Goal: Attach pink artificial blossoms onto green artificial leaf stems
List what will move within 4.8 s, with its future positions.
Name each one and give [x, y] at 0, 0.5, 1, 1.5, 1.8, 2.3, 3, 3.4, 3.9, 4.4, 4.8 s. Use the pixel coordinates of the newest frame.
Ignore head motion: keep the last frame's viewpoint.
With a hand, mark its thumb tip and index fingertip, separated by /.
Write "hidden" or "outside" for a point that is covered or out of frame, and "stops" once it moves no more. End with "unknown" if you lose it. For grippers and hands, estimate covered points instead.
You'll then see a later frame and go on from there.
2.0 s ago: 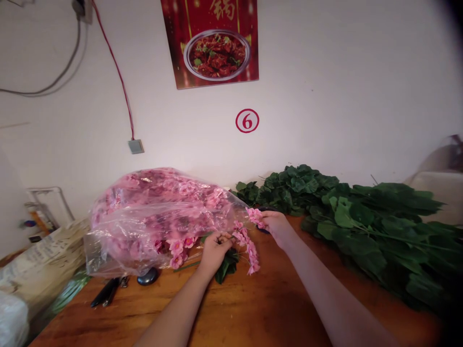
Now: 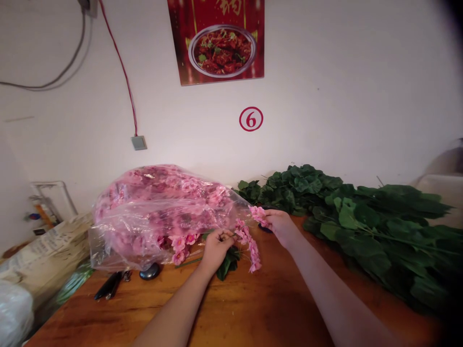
leafy stem with pink blossoms: [239, 246] [239, 246] [239, 247] [239, 247] [239, 248] [238, 250] [238, 251] [236, 244] [239, 256] [245, 247] [240, 252]
pink artificial blossom sprig: [183, 244] [183, 244] [183, 244] [183, 244] [183, 244] [183, 244] [183, 244] [183, 244] [183, 244] [183, 244] [177, 257]
left hand: [236, 238]/[234, 238] [235, 238]/[234, 239] [235, 238]/[234, 238] [237, 240]/[235, 239] [240, 243]/[239, 243] [238, 241]/[236, 245] [238, 243]/[235, 246] [235, 235]/[234, 240] [244, 252]/[242, 255] [238, 248]/[236, 251] [238, 254]/[234, 255]
right hand: [262, 221]/[260, 216] [260, 219]/[260, 217] [260, 221]/[259, 218] [252, 226]/[249, 216] [251, 230]/[250, 222] [250, 234]/[246, 221] [245, 235]/[244, 225] [249, 232]/[246, 224] [252, 239]/[244, 224] [203, 264]/[191, 263] [179, 267]/[175, 264]

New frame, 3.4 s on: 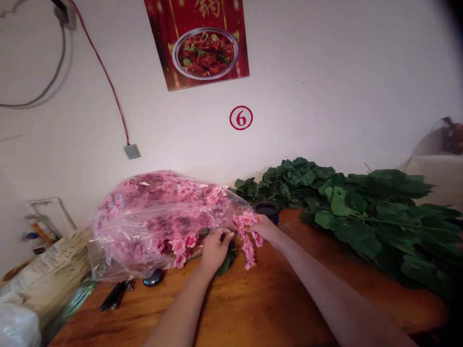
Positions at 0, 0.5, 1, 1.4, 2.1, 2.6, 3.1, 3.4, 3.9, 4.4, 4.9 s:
leafy stem with pink blossoms: [235, 243] [239, 254] [244, 245] [240, 250] [239, 256] [238, 261] [239, 254] [238, 263] stops
pink artificial blossom sprig: [183, 247] [183, 247] [183, 247] [178, 262] [243, 230] [233, 240] [226, 234] [232, 241] [230, 246] [235, 240] [229, 243]
left hand: [233, 235]/[233, 239] [243, 249]/[242, 253] [238, 246]/[236, 249] [238, 252]/[235, 254] [241, 253]/[240, 251] [237, 247]/[242, 250] [231, 238]/[236, 241] [238, 242]/[243, 247] [239, 246]/[244, 247] [240, 248]/[244, 246] [237, 244]/[243, 242]
right hand: [246, 230]/[243, 222] [250, 237]/[242, 223] [203, 266]/[191, 266] [181, 272]/[177, 269] [252, 232]/[258, 235] [240, 243]/[241, 246] [241, 216]/[236, 211] [229, 243]/[226, 223] [232, 239]/[230, 240] [233, 236]/[228, 234] [230, 246]/[224, 244]

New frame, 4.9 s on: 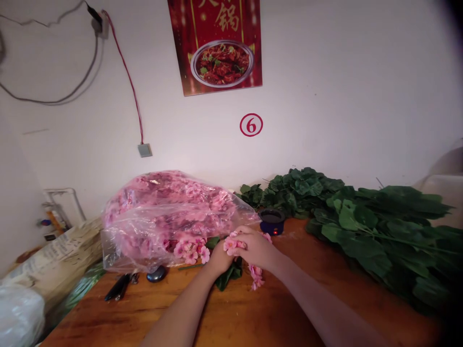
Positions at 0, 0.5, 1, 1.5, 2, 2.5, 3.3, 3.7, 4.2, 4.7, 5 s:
leafy stem with pink blossoms: [240, 266] [240, 255] stops
pink artificial blossom sprig: [234, 245] [252, 218] [282, 208] [276, 211] [279, 209] [281, 212] [248, 225] [248, 225] [247, 226] [247, 229] [249, 235]
left hand: [241, 247]/[247, 246] [246, 246]/[243, 248] [247, 247]/[243, 252] [245, 251]/[244, 252] [241, 251]/[242, 251] [236, 244]/[236, 245] stops
right hand: [234, 249]/[229, 246] [256, 219]/[253, 221] [284, 207]/[282, 209] [282, 211]/[277, 214] [282, 210]/[277, 212] [285, 211]/[281, 214] [250, 226]/[250, 227] [251, 225]/[251, 227] [250, 226]/[251, 228] [248, 233]/[247, 224] [250, 246]/[248, 240]

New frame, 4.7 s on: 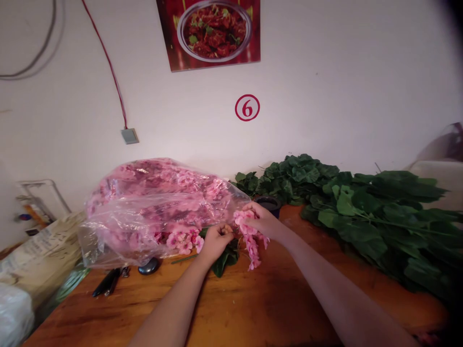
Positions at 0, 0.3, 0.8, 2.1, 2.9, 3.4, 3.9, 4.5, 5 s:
leafy stem with pink blossoms: [237, 242] [236, 244] [235, 244] [236, 247] [239, 243] [242, 240] [244, 237] [236, 252] [234, 253]
pink artificial blossom sprig: [186, 240] [186, 240] [186, 240] [186, 240] [186, 240] [185, 241] [192, 249] [246, 245] [235, 251]
right hand: [244, 223]/[242, 213] [246, 236]/[243, 230] [246, 230]/[246, 233] [250, 239]/[230, 228] unknown

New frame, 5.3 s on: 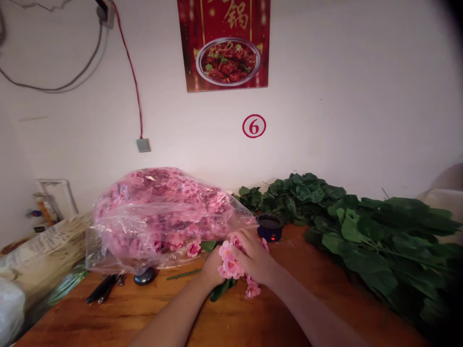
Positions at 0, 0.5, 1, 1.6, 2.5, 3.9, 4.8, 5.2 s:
leafy stem with pink blossoms: [236, 276] [236, 275] [235, 274] [237, 262] [238, 255] [237, 258] stops
pink artificial blossom sprig: [229, 259] [228, 260] [225, 255] [240, 237] [279, 216] [278, 218] [244, 233] [243, 234]
left hand: [241, 262]/[245, 253] [240, 257]/[242, 252] [236, 252]/[240, 254] [239, 253]/[239, 253] [234, 251]/[236, 251] stops
right hand: [233, 247]/[229, 241] [233, 247]/[228, 250] [231, 250]/[224, 249] [250, 233]/[239, 235] [284, 219]/[279, 216] [280, 217]/[278, 217] [249, 231]/[246, 232] [248, 231]/[246, 233]

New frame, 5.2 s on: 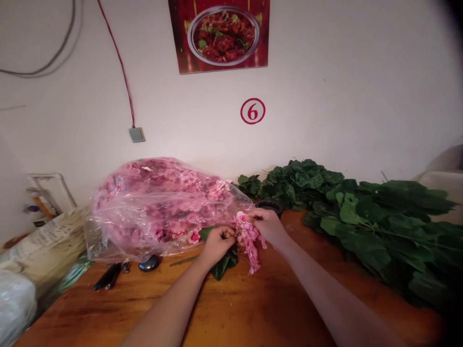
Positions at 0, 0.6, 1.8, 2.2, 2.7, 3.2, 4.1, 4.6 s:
pink artificial blossom sprig: [243, 221] [243, 220] [241, 221] [242, 220] [241, 221] [242, 224] [242, 230] [240, 229]
left hand: [235, 239]/[235, 240] [236, 237]/[236, 237] [237, 238]/[238, 237] [238, 237]/[237, 235] [237, 236]/[234, 239] [239, 238]/[234, 242] [242, 245]/[236, 249] [241, 246]/[237, 250]
right hand: [247, 218]/[245, 220] [247, 218]/[244, 220] [244, 220]/[242, 222] [246, 219]/[243, 221] [246, 220]/[245, 221] [248, 234]/[247, 235] [248, 239]/[248, 243] [245, 243]/[247, 245]

